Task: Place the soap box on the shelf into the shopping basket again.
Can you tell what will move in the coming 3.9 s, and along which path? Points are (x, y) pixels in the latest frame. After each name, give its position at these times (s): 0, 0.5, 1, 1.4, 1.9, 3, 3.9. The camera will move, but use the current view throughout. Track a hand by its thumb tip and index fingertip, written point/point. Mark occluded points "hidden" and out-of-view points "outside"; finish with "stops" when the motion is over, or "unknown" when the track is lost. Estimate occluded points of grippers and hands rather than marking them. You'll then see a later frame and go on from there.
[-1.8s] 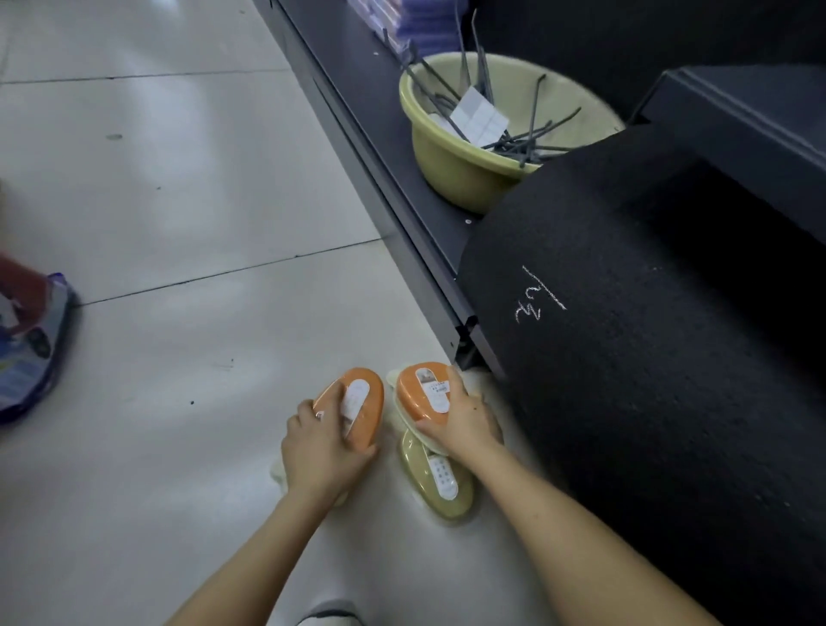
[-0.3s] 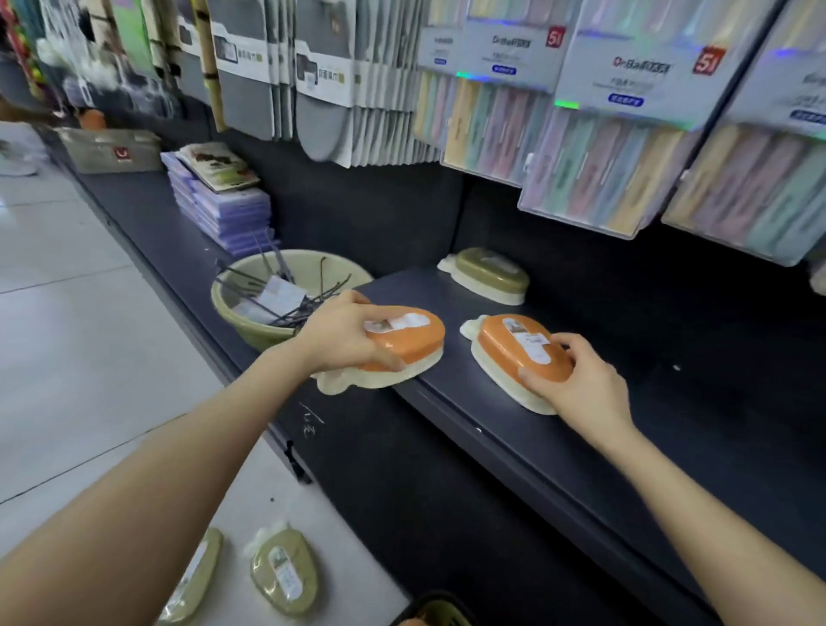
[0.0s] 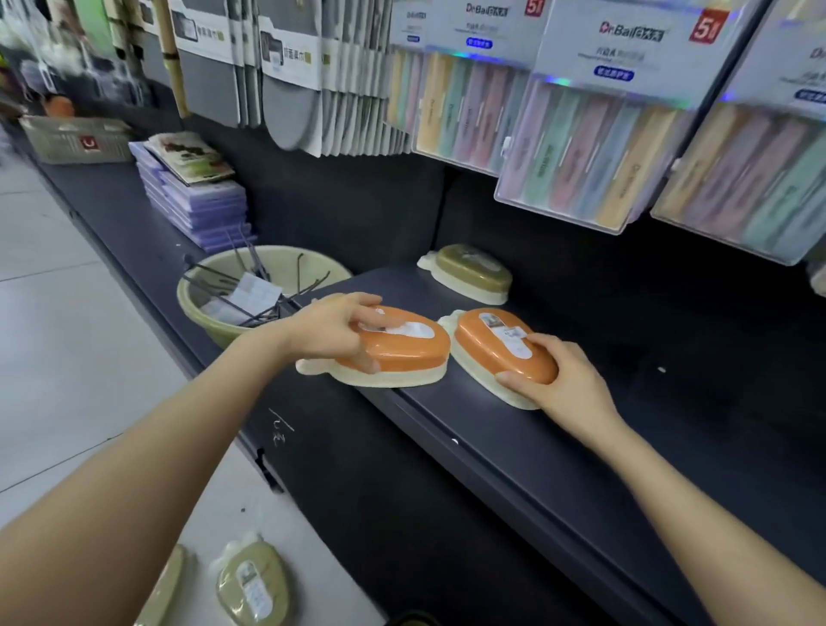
orange carrot-shaped soap box: (498, 352) (566, 333) stops
orange carrot-shaped soap box: (390, 348) (450, 358) (492, 370) (573, 320) (588, 303) (597, 308) (597, 308)
green carrot-shaped soap box: (252, 585) (252, 585) (252, 585) (252, 585) (252, 585) (252, 585) (226, 566)
green carrot-shaped soap box: (160, 587) (160, 587) (160, 587) (160, 587) hidden (138, 600) (122, 561)
left hand: (374, 368)/(409, 329) (456, 371)/(461, 339) (496, 366)/(495, 329) (424, 345)/(411, 329) (422, 347)/(412, 327) (169, 584)/(140, 566) (167, 556)/(124, 528)
right hand: (498, 373)/(520, 332) (584, 350)/(591, 325) (489, 387)/(494, 337) (578, 359)/(592, 314) (609, 325)/(621, 290) (345, 445)/(337, 402) (215, 597)/(231, 516)

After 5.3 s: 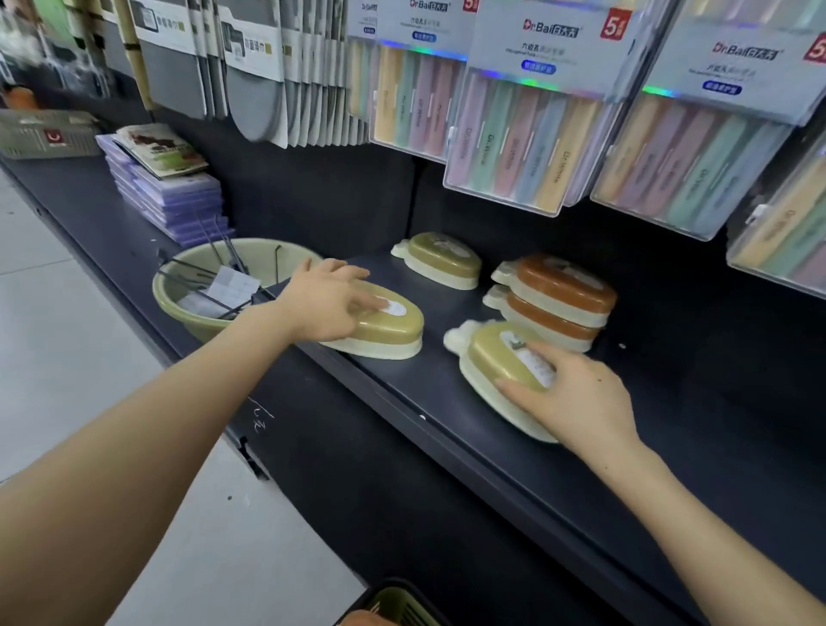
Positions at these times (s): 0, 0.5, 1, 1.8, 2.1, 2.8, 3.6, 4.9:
green carrot-shaped soap box: (511, 372) (446, 242) (439, 232) (446, 239) stops
green carrot-shaped soap box: (373, 321) (384, 305) (384, 304) (381, 301) (419, 229) (442, 204) (434, 204) (447, 208)
left hand: (352, 312)/(393, 295) (376, 293)/(378, 283) (373, 293)/(373, 277) (355, 281)/(344, 252) (363, 284)/(336, 260) (385, 310)/(359, 294) (386, 311)/(360, 294) outside
right hand: (494, 374)/(515, 340) (437, 259)/(459, 224) (438, 234)/(447, 219) (386, 326)/(389, 281) (425, 259)/(439, 221) (462, 214)/(470, 193) (452, 214)/(465, 186) outside

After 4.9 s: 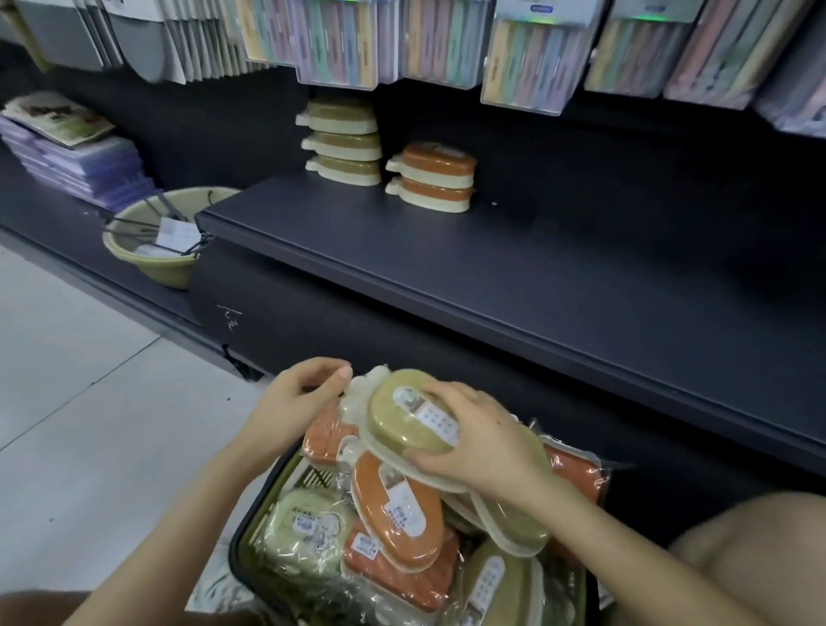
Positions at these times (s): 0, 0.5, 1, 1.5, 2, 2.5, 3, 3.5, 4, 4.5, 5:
green carrot-shaped soap box: (416, 419) (621, 314) (611, 313) (574, 292) (485, 263) (435, 224) (305, 192) (309, 174) (307, 156) stops
green carrot-shaped soap box: (516, 514) (516, 514) (528, 490) (457, 366) (341, 227) (318, 222) (306, 231) (309, 208) (307, 188) (315, 187) (315, 187)
left hand: (350, 368)/(357, 365) (526, 430)/(486, 399) (571, 476)/(501, 410) (482, 343)/(425, 298) (370, 212)/(316, 202) (303, 181)/(277, 202) (233, 204)/(234, 197) (243, 205)/(247, 207) (238, 210)/(250, 211) (249, 208)/(253, 212) (282, 265)/(268, 265)
right hand: (402, 451)/(415, 379) (606, 328)/(636, 295) (604, 320)/(625, 294) (564, 298)/(585, 265) (475, 267)/(490, 239) (426, 234)/(443, 200) (295, 207)/(307, 170) (311, 214)/(307, 154) (311, 192)/(306, 135) (322, 194)/(324, 140) (391, 302)/(402, 269)

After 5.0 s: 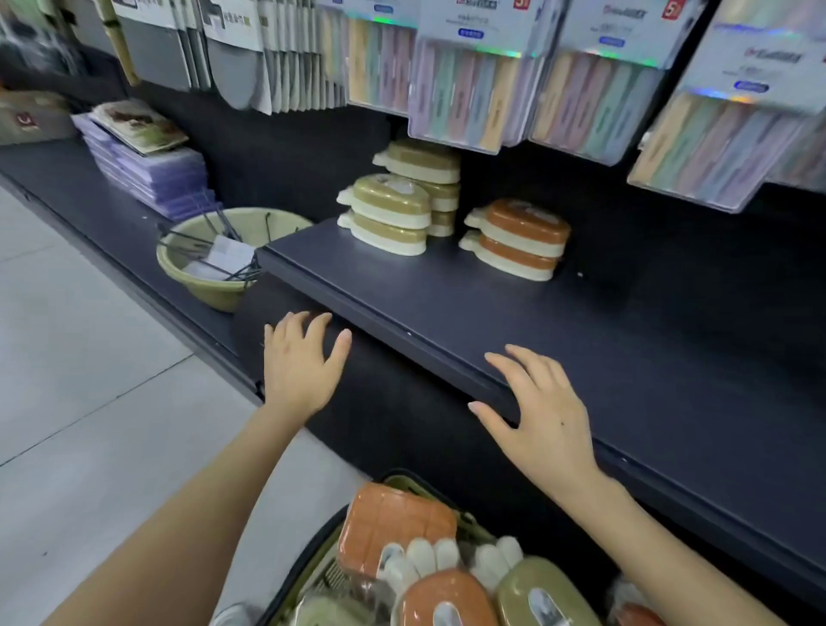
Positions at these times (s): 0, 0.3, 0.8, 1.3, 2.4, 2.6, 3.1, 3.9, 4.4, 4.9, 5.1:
green carrot-shaped soap box: (542, 596) outside outside (602, 591) (590, 344) (553, 292) (408, 188) (385, 173) stops
orange carrot-shaped soap box: (441, 598) (441, 598) outside outside (464, 325) (459, 325) (459, 325) (459, 325) (452, 322) (529, 213) (526, 201)
left hand: (345, 330)/(326, 320) (429, 543)/(408, 480) outside/(451, 548) outside/(448, 541) (478, 273)/(425, 268) (397, 252)/(378, 246) (376, 263)/(353, 252) (378, 263)/(353, 247) (379, 266)/(355, 252) (459, 296)/(444, 276) (460, 296)/(443, 276)
right hand: (472, 399)/(489, 358) (521, 584)/(527, 532) outside/(548, 585) outside/(615, 545) (585, 365)/(606, 325) (548, 310)/(567, 275) (404, 207)/(423, 173) (387, 188)/(409, 150) (434, 342)/(450, 284) (523, 242)/(542, 196) (526, 218)/(537, 183)

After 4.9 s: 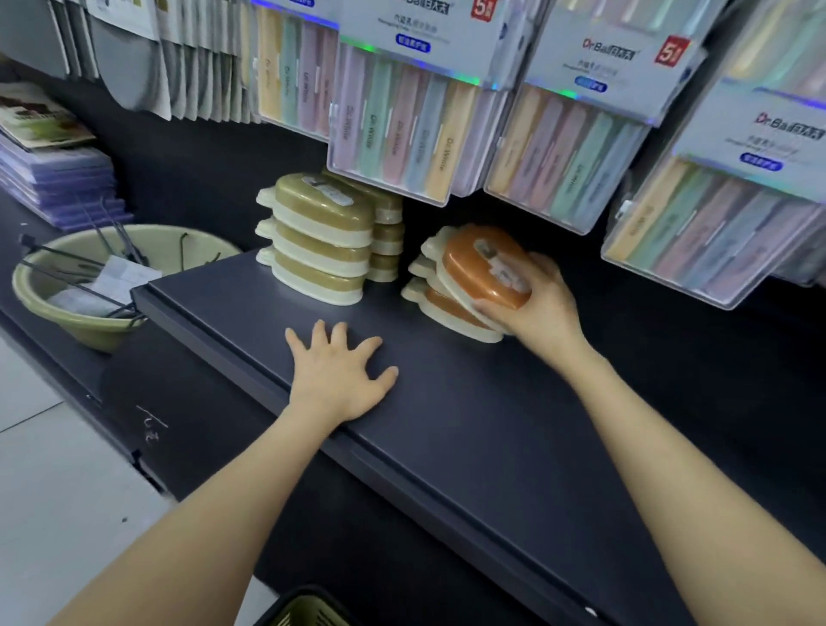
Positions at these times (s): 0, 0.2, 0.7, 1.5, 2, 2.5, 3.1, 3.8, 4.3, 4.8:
orange carrot-shaped soap box: (481, 270) (478, 255) (470, 252) (482, 253) stops
orange ribbed soap box in plastic wrap: outside outside outside outside outside outside outside (666, 507) (590, 381) (584, 376)
orange ribbed soap box in plastic wrap: outside outside outside outside outside outside outside (441, 422) (469, 411) (500, 419)
left hand: (396, 363)/(380, 333) (397, 362)/(380, 333) (397, 359)/(376, 329) (339, 484)/(328, 455) outside outside outside (521, 534)/(503, 387) (542, 478)/(507, 375) (566, 456)/(533, 360)
right hand: (473, 304)/(497, 252) (477, 274)/(491, 235) (480, 262)/(491, 231) outside/(518, 593) outside outside outside (685, 527)/(702, 463) (595, 398)/(600, 364) (593, 386)/(588, 344)

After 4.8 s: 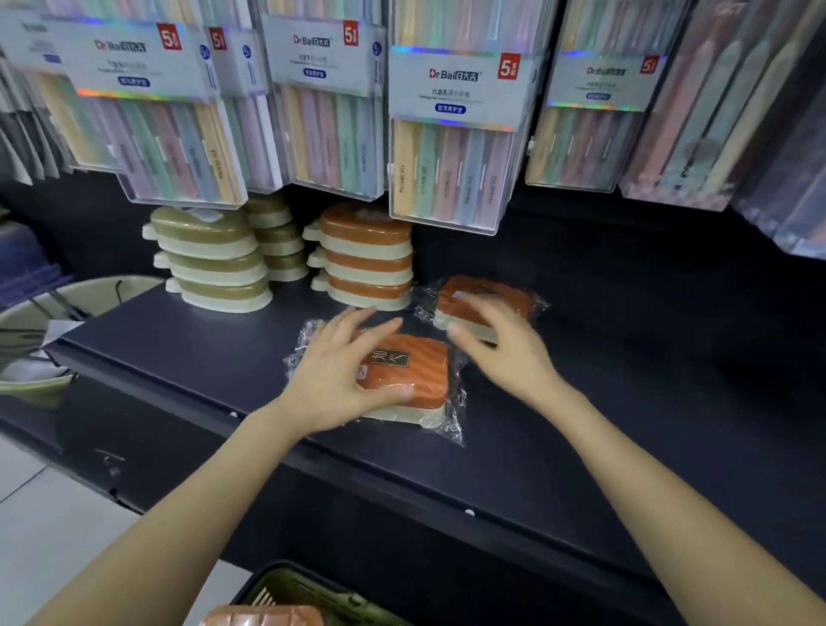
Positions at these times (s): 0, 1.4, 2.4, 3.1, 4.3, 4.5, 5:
orange ribbed soap box in plastic wrap: (395, 376) (481, 282) stops
orange grid-pattern soap box: (263, 617) (263, 617) outside (277, 541) (475, 397) (465, 394) (450, 358)
white cartoon soap box in plastic wrap: hidden hidden outside (533, 550) (588, 343) (606, 352) (606, 352)
left hand: (413, 391)/(401, 316) (350, 381)/(334, 354) outside/(273, 591) outside/(272, 498) (500, 449)/(483, 366) (484, 448)/(461, 372) (287, 560)/(275, 536)
right hand: (446, 326)/(457, 290) (481, 312)/(506, 259) outside outside/(543, 503) (590, 366)/(600, 316) (558, 369)/(571, 325) (464, 395)/(474, 346)

